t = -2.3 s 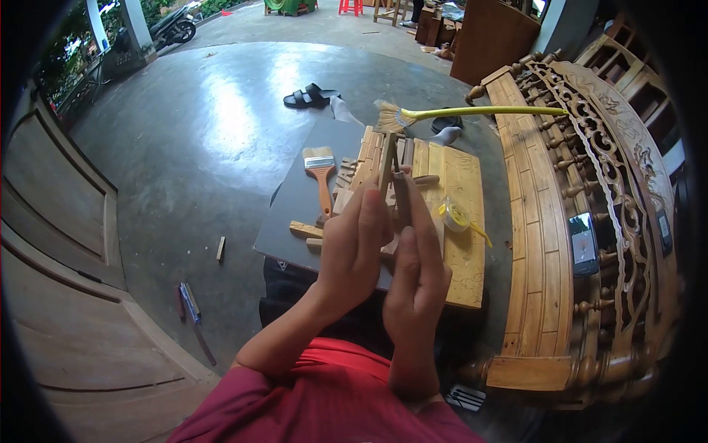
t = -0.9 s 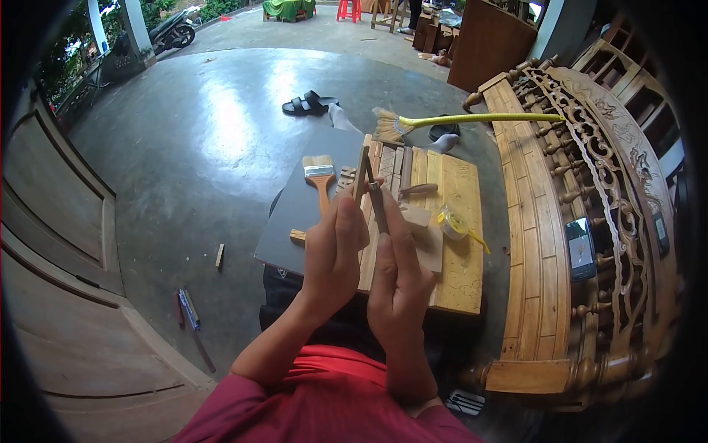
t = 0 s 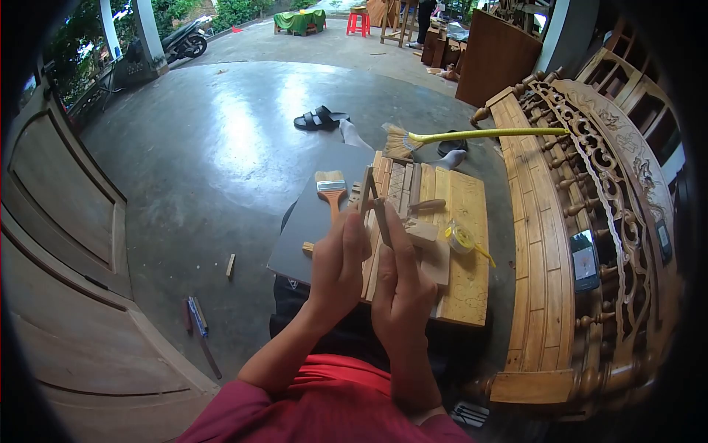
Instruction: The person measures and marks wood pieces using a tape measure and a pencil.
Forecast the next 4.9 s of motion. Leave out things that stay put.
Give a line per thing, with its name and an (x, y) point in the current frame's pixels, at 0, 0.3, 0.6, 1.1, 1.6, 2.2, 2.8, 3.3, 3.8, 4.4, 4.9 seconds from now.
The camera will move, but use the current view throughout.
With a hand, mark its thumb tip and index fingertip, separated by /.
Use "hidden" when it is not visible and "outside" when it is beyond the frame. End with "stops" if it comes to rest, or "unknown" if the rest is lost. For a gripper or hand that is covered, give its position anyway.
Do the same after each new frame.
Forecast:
small flat wood strip: (365, 194) (367, 194) (368, 193) (357, 187) (336, 170) (333, 167) (331, 166) (331, 165) (336, 172) (319, 163) (327, 169)
wooden-handled carving knife: (383, 220) (385, 226) (387, 228) (373, 227) (365, 227) (362, 225) (361, 228) (358, 234) (360, 233) (347, 237) (353, 234)
left hand: (351, 217)/(373, 202) (352, 216)/(374, 201) (354, 215)/(375, 201) (349, 211)/(366, 200) (330, 194)/(354, 182) (328, 192)/(351, 188) (326, 192)/(349, 187) (326, 193)/(349, 184) (331, 199)/(352, 194) (311, 191)/(340, 197) (323, 195)/(343, 210)
right hand: (381, 251)/(394, 209) (377, 251)/(393, 212) (381, 252)/(394, 214) (378, 256)/(383, 217) (371, 258)/(377, 216) (371, 261)/(370, 221) (375, 261)/(372, 220) (373, 265)/(364, 224) (373, 268)/(363, 228) (355, 267)/(357, 223) (363, 265)/(362, 222)

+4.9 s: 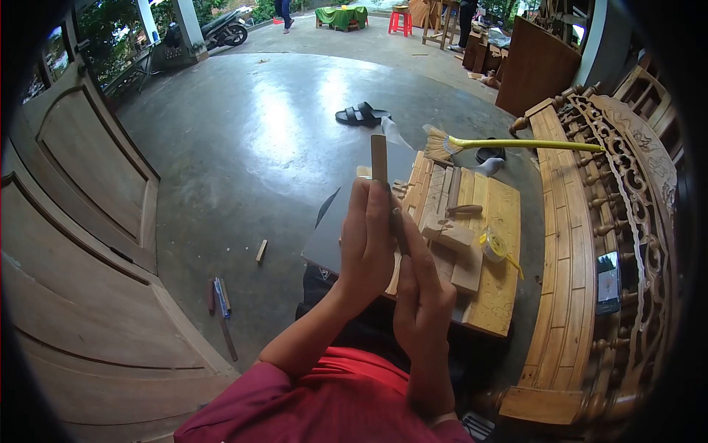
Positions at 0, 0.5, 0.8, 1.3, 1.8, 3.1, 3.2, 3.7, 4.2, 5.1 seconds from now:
small flat wood strip: (379, 163) (382, 166) (370, 158) (380, 164) (369, 158) (382, 172) (392, 189) (398, 198) (414, 225) (375, 230)
wooden-handled carving knife: (399, 229) (402, 225) (392, 230) (396, 229) (388, 228) (397, 225) (407, 219) (412, 216) (431, 221) (418, 266)
left hand: (374, 188)/(392, 204) (378, 190)/(396, 206) (361, 182)/(383, 196) (373, 187)/(390, 203) (362, 179)/(381, 194) (378, 194)/(395, 210) (388, 204)/(401, 220) (393, 217)/(402, 234) (401, 240)/(406, 259) (360, 239)/(370, 259)
right hand: (405, 261)/(410, 218) (409, 258)/(414, 219) (404, 264)/(403, 224) (410, 262)/(408, 223) (398, 264)/(405, 217) (405, 255)/(409, 214) (410, 251)/(411, 213) (416, 243)/(416, 209) (438, 243)/(441, 213) (424, 283)/(427, 264)

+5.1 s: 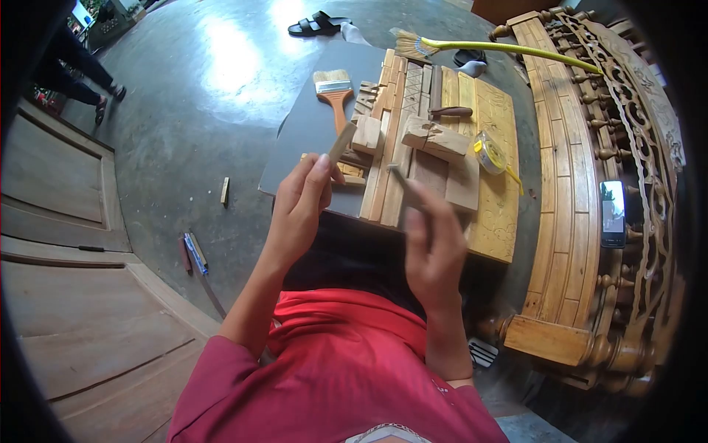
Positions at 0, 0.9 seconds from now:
small flat wood strip: (341, 144) (362, 159)
wooden-handled carving knife: (405, 188) (494, 186)
left hand: (321, 159)/(338, 182) (344, 169)/(354, 192)
right hand: (415, 210)/(418, 185) (504, 213)/(507, 194)

